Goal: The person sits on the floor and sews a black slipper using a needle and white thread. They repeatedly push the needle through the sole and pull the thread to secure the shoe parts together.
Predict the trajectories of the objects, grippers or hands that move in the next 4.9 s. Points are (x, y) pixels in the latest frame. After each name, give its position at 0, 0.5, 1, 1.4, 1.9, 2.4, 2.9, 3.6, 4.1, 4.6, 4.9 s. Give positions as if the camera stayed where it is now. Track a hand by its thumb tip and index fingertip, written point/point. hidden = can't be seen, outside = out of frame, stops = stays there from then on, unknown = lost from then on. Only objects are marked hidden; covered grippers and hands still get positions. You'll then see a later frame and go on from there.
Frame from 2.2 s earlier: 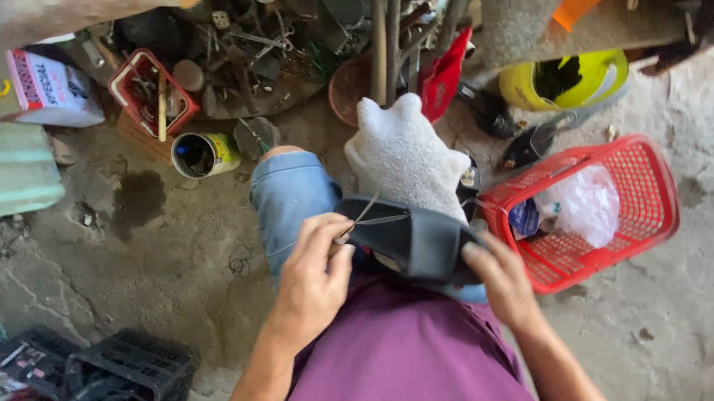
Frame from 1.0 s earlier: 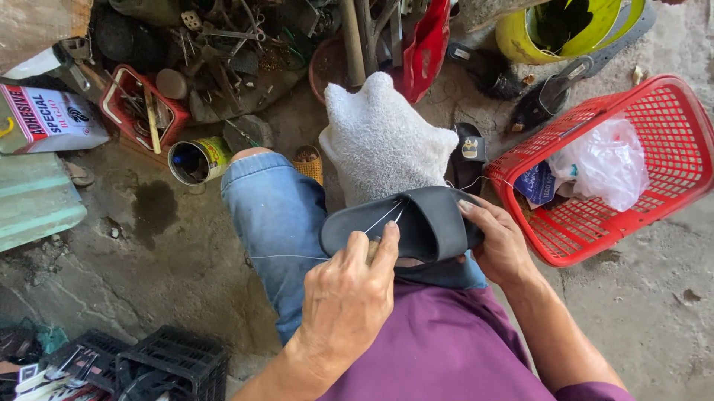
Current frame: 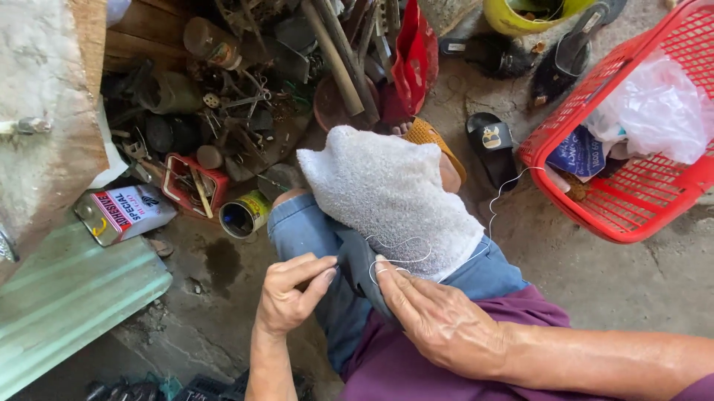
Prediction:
black slide slipper: (364, 273) (362, 293) (360, 295) (361, 306) (371, 286) (363, 285) (361, 290) (369, 287) (411, 245) (352, 308) (408, 253)
sewing awl needle: (332, 265) hidden hidden hidden hidden hidden hidden (313, 311) (314, 330) (334, 297) (349, 281)
white thread: (396, 256) (390, 248) (286, 314) (286, 316) (380, 264) (369, 268) (325, 299) (322, 286) (297, 314) (334, 290) (356, 276)
left hand: (332, 272)/(338, 263) (331, 287)/(335, 276) (348, 307)/(341, 290) (354, 323)/(345, 301) (361, 303)/(346, 300) (357, 302)/(345, 297) (333, 317)/(303, 337) (332, 307)/(317, 303) (319, 336)/(331, 338) (333, 299)/(343, 291) (344, 289)/(352, 267)
right hand: (407, 307)/(378, 275) (467, 240)/(469, 222) (463, 230)/(443, 219) (453, 272)/(446, 275) (400, 285)/(388, 266) (391, 288)/(374, 270) (399, 282)/(380, 260) (356, 322)/(337, 274) (417, 278)/(422, 244) (242, 269)/(261, 250) (426, 288)/(440, 288)

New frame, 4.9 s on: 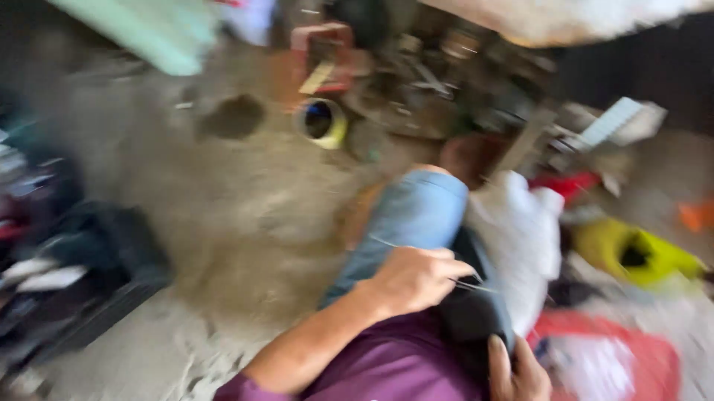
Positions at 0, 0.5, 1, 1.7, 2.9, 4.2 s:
black slide slipper: (477, 303) (482, 312) (479, 306) (474, 302) (463, 299) (475, 297)
sewing awl needle: (460, 281) (485, 293) (438, 280) (452, 296) (443, 292) (458, 275)
white thread: (474, 285) (499, 300) (490, 295) (469, 279) (464, 276) (521, 372)
left hand: (451, 281)/(474, 276) (486, 293)/(493, 284) (444, 293)/(435, 294) (441, 286)/(441, 286) (432, 287)/(453, 258) (465, 278)/(475, 288)
right hand: (497, 342)/(495, 350) (524, 346)/(513, 356) (519, 346)/(516, 353) (526, 344)/(517, 353) (474, 347)/(489, 337) (540, 388)/outside

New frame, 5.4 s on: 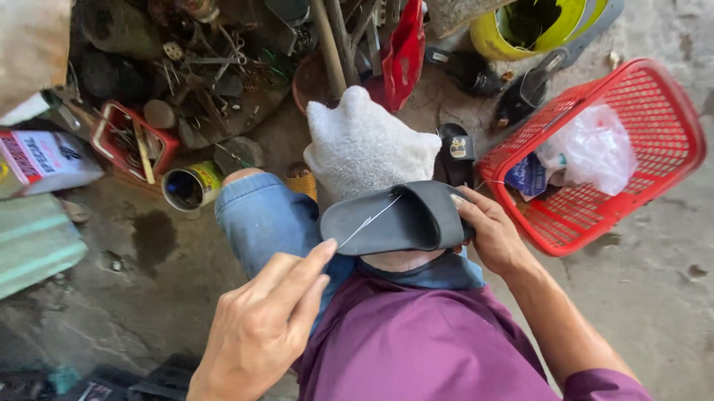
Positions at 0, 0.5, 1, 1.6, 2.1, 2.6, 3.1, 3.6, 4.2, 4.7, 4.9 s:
black slide slipper: (396, 219) (397, 222) (398, 218) (385, 237) (343, 250) (350, 246) (343, 275) (352, 267) stops
sewing awl needle: (340, 245) (388, 230) (388, 219) (358, 235) (302, 255) hidden hidden hidden hidden hidden hidden
white thread: (374, 216) (390, 204) (395, 200) (346, 216) (393, 234) (399, 230) (385, 247) (362, 251) (359, 227) (389, 250) (379, 238)
left hand: (319, 281)/(330, 244) (389, 243)/(397, 220) (390, 234)/(398, 207) (345, 256)/(359, 234) (301, 262)/(310, 249) (307, 249)/(314, 238) (299, 272)/(302, 261) (320, 270)/(323, 261) (322, 284)/(324, 271) (319, 288)/(321, 275) (323, 284)/(326, 270)
right hand: (452, 198)/(445, 210) (449, 196)/(442, 209) (450, 194)/(449, 210) (431, 257)/(425, 225) (373, 306)/(369, 250) (383, 292)/(361, 254) (365, 354)/(355, 290) (375, 264)/(369, 256) (387, 279)/(366, 233) (458, 255)/(470, 254) (479, 213)/(477, 192)

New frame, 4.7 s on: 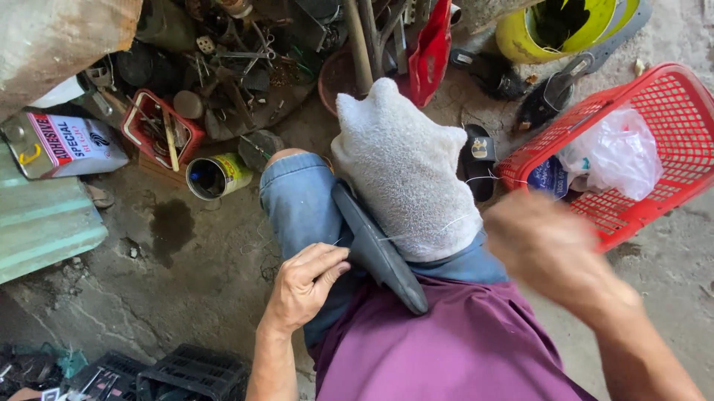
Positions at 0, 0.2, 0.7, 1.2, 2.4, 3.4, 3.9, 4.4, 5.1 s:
black slide slipper: (377, 250) (382, 247) (387, 245) (385, 243) (382, 246) (383, 237) (424, 233) (420, 237) (397, 218)
sewing awl needle: hidden hidden hidden hidden (301, 268) (319, 265) (369, 232) (382, 238) (189, 338)
white thread: (418, 234) (413, 217) (443, 227) (401, 234) (331, 247) (320, 246) (390, 221) (398, 224) (295, 258)
left hand: (349, 267)/(350, 254) (353, 262)/(356, 250) (358, 258)/(360, 245) (375, 258)/(356, 240) (316, 268)/(292, 288) (317, 265)/(309, 289) (370, 227)/(377, 226) (393, 242)/(390, 239) (214, 326)/(212, 311)
right hand: (490, 239)/(502, 239) (517, 193)/(517, 171) (450, 278)/(437, 282) (415, 256)/(398, 225) (441, 277)/(426, 275) (412, 275)/(408, 249) (471, 226)/(457, 230) (463, 233)/(451, 240) (428, 225)/(435, 229)

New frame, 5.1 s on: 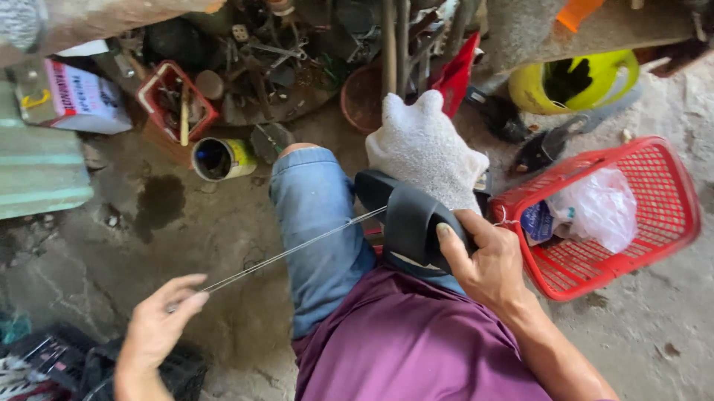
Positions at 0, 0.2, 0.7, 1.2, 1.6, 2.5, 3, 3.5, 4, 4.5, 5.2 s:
black slide slipper: (411, 221) (413, 218) (420, 218) (361, 228) (361, 228) (411, 213) (437, 203) stops
sewing awl needle: (176, 306) (81, 328) (143, 304) (219, 273) (294, 244) (375, 224) (396, 210) (420, 169) hidden hidden hidden
white thread: (296, 247) (262, 260) (368, 212) (324, 214) (381, 199) (327, 216) (398, 187) (492, 218) (486, 156) (487, 155) (458, 189)
left hand: (203, 299)/(203, 284) (114, 323)/(113, 327) (358, 235)/(355, 221) (311, 225)/(323, 214) (312, 233)/(303, 207) (354, 247)/(367, 239) (377, 224)/(389, 209) (400, 179)/(387, 192) stops
right hand: (445, 228)/(449, 234) (452, 219)/(453, 228) (455, 225)/(454, 224) (433, 219)/(433, 210) (510, 229)/(509, 200) (391, 252)/(438, 189) (508, 183)/(484, 165) (496, 165)/(469, 156) (495, 166)/(469, 157) (495, 165)/(467, 155) (480, 179)/(468, 182)

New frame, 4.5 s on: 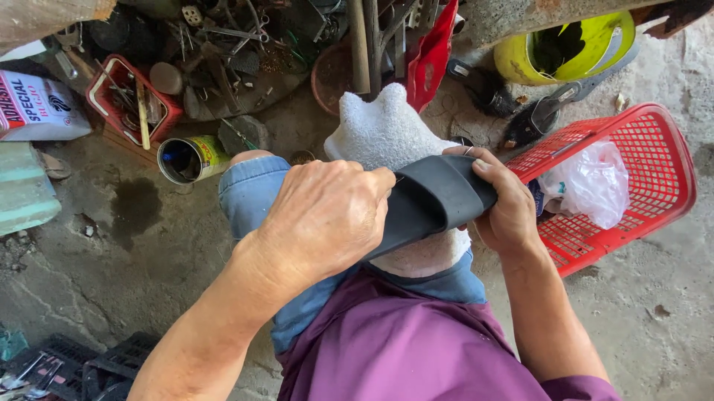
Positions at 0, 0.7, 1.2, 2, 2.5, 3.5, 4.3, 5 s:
black slide slipper: (422, 203) (419, 206) (370, 238) (386, 248) (371, 266) (367, 264) (372, 256) (360, 262)
sewing awl needle: hidden hidden hidden (306, 245) hidden hidden hidden (283, 280)
white thread: (469, 151) (438, 193) (416, 222) (452, 238) (382, 251) (387, 258) (481, 164) (324, 252)
left hand: (368, 194)/(359, 210) (371, 198)/(359, 211) (329, 247)/(339, 234) (330, 249)/(331, 242) (338, 266)/(341, 259) (355, 278)/(324, 286) (360, 281)/(325, 241) (304, 282)/(285, 270)
right hand: (478, 164)/(447, 152) (461, 181)/(449, 182) (401, 283)/(402, 238) (395, 309)/(398, 268) (403, 253)/(391, 246) (410, 277)/(400, 240) (404, 280)/(392, 243) (433, 290)/(416, 271)

